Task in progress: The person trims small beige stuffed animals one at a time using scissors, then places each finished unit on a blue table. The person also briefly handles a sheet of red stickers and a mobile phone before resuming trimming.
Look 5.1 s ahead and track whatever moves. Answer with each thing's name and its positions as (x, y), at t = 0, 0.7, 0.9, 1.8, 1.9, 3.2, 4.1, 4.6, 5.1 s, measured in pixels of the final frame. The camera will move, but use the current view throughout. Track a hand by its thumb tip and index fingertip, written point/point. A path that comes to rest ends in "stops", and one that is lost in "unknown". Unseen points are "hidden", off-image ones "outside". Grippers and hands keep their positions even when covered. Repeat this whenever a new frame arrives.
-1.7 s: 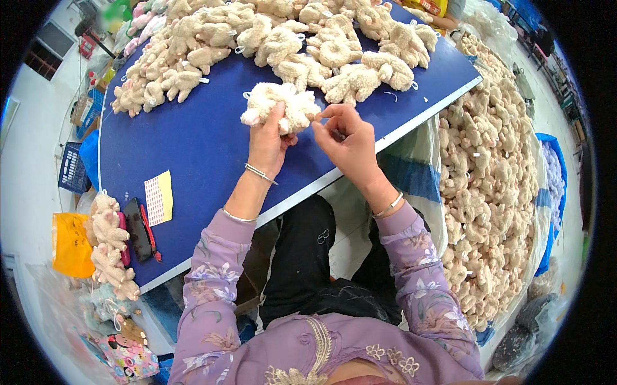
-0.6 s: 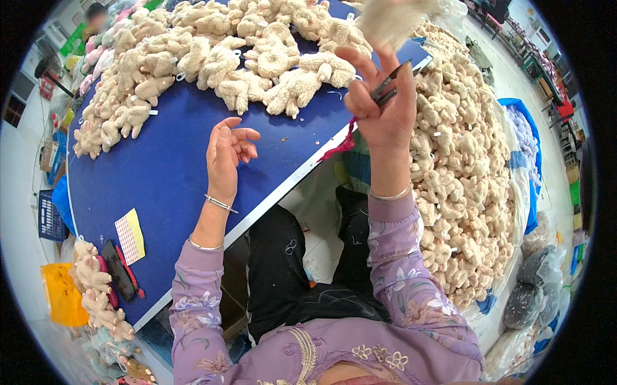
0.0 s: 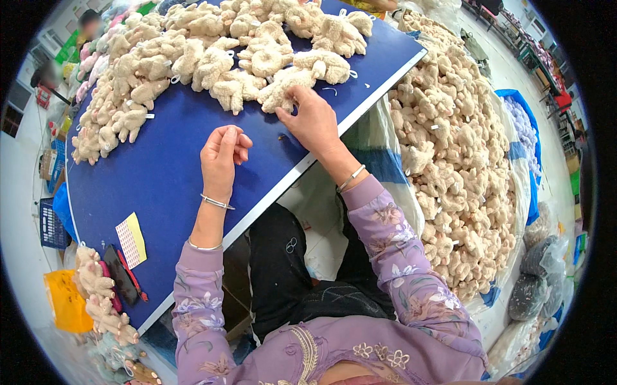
black thread snips with pink cord: (334, 95) (297, 108) (289, 112) hidden hidden (270, 126) hidden hidden hidden
beige stuffed animal: (284, 89) (266, 113) (261, 113) (219, 132) (220, 133) (230, 129) (270, 128) (292, 130) (309, 139)
beige stuffed animal: (236, 90) (236, 90) (236, 90) (236, 90) (236, 90) (236, 90) (207, 133) (205, 143) (205, 143)
heap of beige stuffed animals: (178, 53) (178, 53) (178, 53) (178, 53) (178, 53) (178, 53) (178, 53) (178, 53) (150, 87)
left hand: (231, 129)/(242, 132) (231, 131)/(226, 121) (253, 141)/(237, 115) (212, 124)/(226, 113) (216, 123)/(226, 110) (232, 130)/(228, 117) (213, 135)/(196, 119) (72, 157)/(74, 162) (89, 116)/(98, 115)
right hand: (280, 114)/(290, 98) (295, 113)/(297, 103) (284, 114)/(283, 94) (250, 149)/(254, 139) (248, 150)/(252, 137) (251, 138)/(259, 125) (274, 139)/(277, 115) (305, 136)/(304, 124) (311, 144)/(315, 132)

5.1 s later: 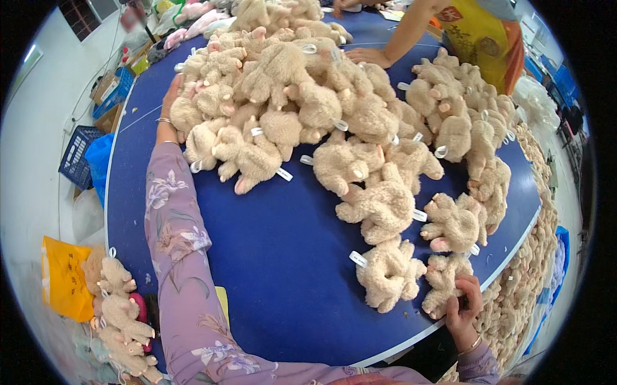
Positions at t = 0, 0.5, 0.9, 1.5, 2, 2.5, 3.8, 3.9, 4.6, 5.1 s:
beige stuffed animal: (445, 282) (431, 280) (437, 288) (451, 305) stops
beige stuffed animal: (389, 273) (389, 273) (389, 273) (402, 292) (391, 293) stops
beige stuffed animal: hidden hidden hidden (249, 175) (234, 107) (195, 159) (210, 145) (232, 120) hidden hidden
heap of beige stuffed animals: (289, 101) (369, 120) (400, 131) (464, 152) (464, 152) (405, 129) (418, 118) stops
left hand: (175, 78)/(186, 81) (283, 61)/(279, 62) (285, 53)/(281, 53) (391, 305)/(403, 259) (253, 106)/(230, 79) (276, 121)/(267, 99) (225, 154)/(203, 136) (254, 134)/(231, 110) (238, 85)/(222, 70) (238, 83)/(228, 77)
right hand: (451, 297)/(457, 284) (425, 297)/(442, 276) (423, 302)/(441, 273) (517, 190)/(509, 187) (511, 190)/(504, 182) (516, 191)/(509, 186) (509, 189)/(503, 180) (509, 189)/(503, 180) (512, 197)/(507, 191) (509, 196)/(504, 189)

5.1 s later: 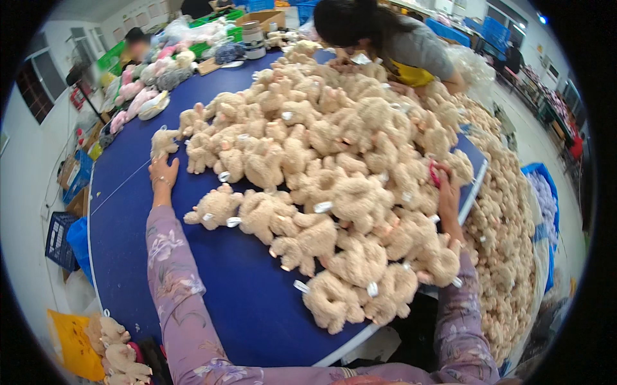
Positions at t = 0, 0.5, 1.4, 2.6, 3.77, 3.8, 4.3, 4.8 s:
beige stuffed animal: (333, 300) (333, 300) (334, 247) (328, 286) (329, 313) stops
beige stuffed animal: (436, 260) (436, 260) (409, 245) (479, 319) (436, 251) (436, 253) (437, 272) (438, 278)
beige stuffed animal: (165, 141) (176, 191) hidden hidden hidden hidden hidden hidden
left hand: (176, 158)/(167, 154) (168, 198)/(168, 195) (345, 272)/(316, 250) (294, 299)/(301, 290) (509, 367)/(536, 344) (513, 367)/(541, 339) (437, 354)/(441, 332) (416, 273)/(399, 248)
right hand: (442, 172)/(436, 167) (445, 165)/(436, 156) (423, 195)/(417, 186) (496, 305)/(523, 275) (454, 268)/(446, 257) (454, 268)/(446, 257) (452, 266)/(440, 260) (455, 272)/(440, 268)

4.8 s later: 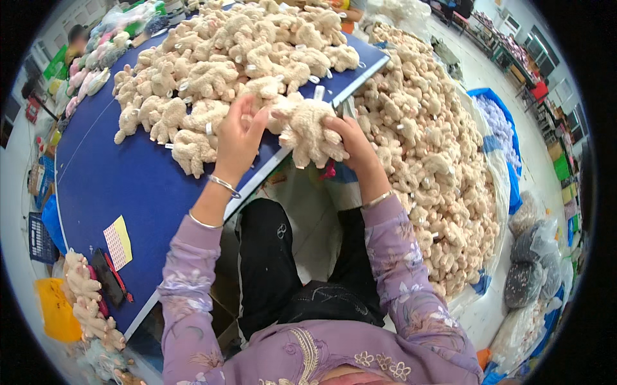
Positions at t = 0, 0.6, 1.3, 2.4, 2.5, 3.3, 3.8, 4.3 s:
black thread snips with pink cord: hidden hidden (324, 113) (311, 124) (310, 122) (296, 138) (307, 126) (307, 126)
beige stuffed animal: (311, 131) (295, 138) (272, 129) (266, 125) (267, 129) (256, 130) stops
left hand: (267, 114)/(256, 104) (287, 143)/(288, 139) (248, 130)/(263, 121) (262, 132)/(265, 122) (264, 134)/(271, 124) (259, 127)/(265, 119) (257, 131)/(271, 123) (256, 130)/(266, 121)
right hand: (325, 120)/(314, 123) (311, 128)/(301, 133) (304, 113)/(300, 118) (289, 126)/(287, 128) (290, 125)/(288, 133) (281, 137)/(281, 128) (287, 130)/(283, 133) (285, 130)/(285, 134)

